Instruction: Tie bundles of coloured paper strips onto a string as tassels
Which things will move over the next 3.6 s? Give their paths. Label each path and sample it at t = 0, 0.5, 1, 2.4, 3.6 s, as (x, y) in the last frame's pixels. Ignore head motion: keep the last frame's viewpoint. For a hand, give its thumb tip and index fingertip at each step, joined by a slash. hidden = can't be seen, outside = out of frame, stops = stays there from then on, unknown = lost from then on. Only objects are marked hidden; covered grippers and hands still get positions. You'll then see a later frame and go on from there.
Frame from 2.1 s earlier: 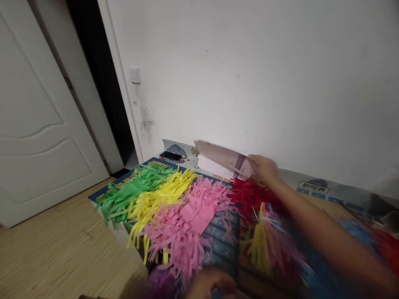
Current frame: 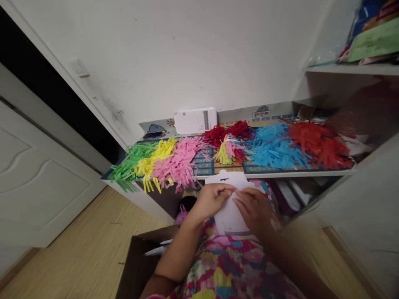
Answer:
white cardboard packaging sleeve: (232, 206) (235, 208) (238, 222) (223, 207) (236, 237)
left hand: (231, 191)/(237, 190) (233, 191)/(238, 194) (233, 222)/(234, 219) (208, 212)/(218, 215) (229, 261)/(241, 254)
right hand: (237, 197)/(235, 192) (257, 206)/(251, 205) (237, 250)/(238, 201) (292, 206)/(293, 197) (247, 228)/(248, 225)

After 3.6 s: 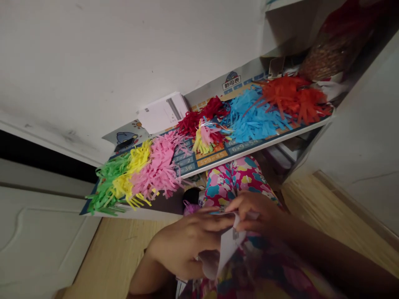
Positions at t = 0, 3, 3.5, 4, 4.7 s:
white cardboard packaging sleeve: (227, 245) (227, 203) (230, 203) (237, 208) (231, 202)
left hand: (221, 282)/(234, 264) (220, 204)/(215, 201) (222, 206)/(223, 205) (202, 217)/(207, 216) (217, 230)/(218, 221)

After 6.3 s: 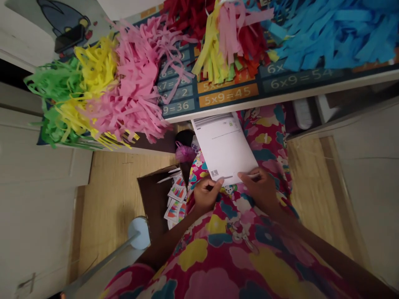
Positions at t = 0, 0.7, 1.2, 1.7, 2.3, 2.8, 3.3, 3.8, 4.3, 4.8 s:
white cardboard packaging sleeve: (224, 149) (219, 150) (216, 148) (212, 151) (211, 150) (211, 150) (210, 150) (208, 158) (227, 163) (213, 183)
left hand: (223, 179)/(216, 191) (222, 179)/(216, 190) (227, 174)/(219, 167) (223, 176)/(216, 169) (212, 170)/(214, 172) (224, 176)/(216, 173) (224, 178)/(216, 172) (220, 187)/(213, 180) (222, 188)/(220, 174) (192, 196)/(188, 201)
right hand: (240, 173)/(250, 179) (236, 167)/(248, 170) (229, 165)/(242, 168) (229, 169)/(242, 166) (227, 172)/(243, 167) (227, 170)/(243, 166) (227, 170)/(241, 166) (233, 172)/(237, 175) (242, 183)/(245, 189) (229, 186)/(236, 185)

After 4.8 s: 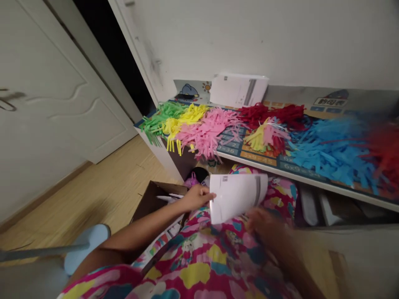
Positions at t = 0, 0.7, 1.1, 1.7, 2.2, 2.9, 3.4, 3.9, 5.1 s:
white cardboard packaging sleeve: (237, 195) (260, 193) (268, 187) (267, 185) (265, 186) (254, 185) (254, 185) (251, 181) (258, 184)
left hand: (221, 195)/(211, 202) (253, 170)/(248, 164) (259, 173)/(256, 167) (260, 172)/(261, 165) (248, 165)/(250, 164) (237, 161)/(239, 161) (238, 158)/(238, 165) (233, 153)/(232, 161) (249, 170)/(250, 167)
right hand: (246, 203)/(249, 210) (286, 168)/(283, 172) (298, 172)/(297, 172) (299, 176)/(292, 174) (292, 174)/(293, 174) (275, 166)/(273, 173) (275, 166)/(271, 172) (271, 168)/(264, 174) (274, 168)/(272, 183)

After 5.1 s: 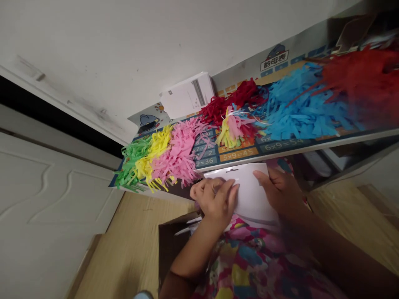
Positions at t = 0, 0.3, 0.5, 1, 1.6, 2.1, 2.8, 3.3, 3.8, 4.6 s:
white cardboard packaging sleeve: (249, 196) (248, 196) (247, 196) (243, 199) (251, 199) (238, 206) (249, 198) (246, 200) (254, 201) (247, 195)
left hand: (234, 184)/(232, 181) (233, 184)/(231, 180) (232, 183)/(230, 182) (222, 178)/(222, 176) (226, 178)/(224, 177) (231, 189)/(235, 188) (214, 179)/(221, 180) (211, 179)/(216, 178) (225, 179)/(227, 184) (219, 188)/(221, 194)
right hand: (255, 171)/(263, 185) (253, 172)/(260, 186) (252, 174)/(260, 187) (255, 175)/(265, 189) (267, 169)/(266, 173) unknown

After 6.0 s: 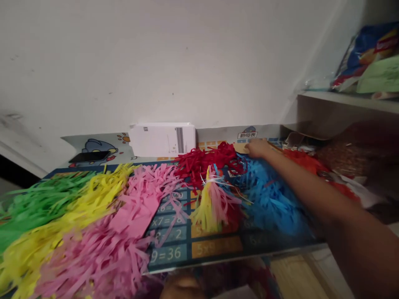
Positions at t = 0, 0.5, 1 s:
tan sticker backing sheet: (246, 149) (290, 109) hidden
right hand: (249, 152)/(247, 150) (314, 110)/(308, 124) unknown

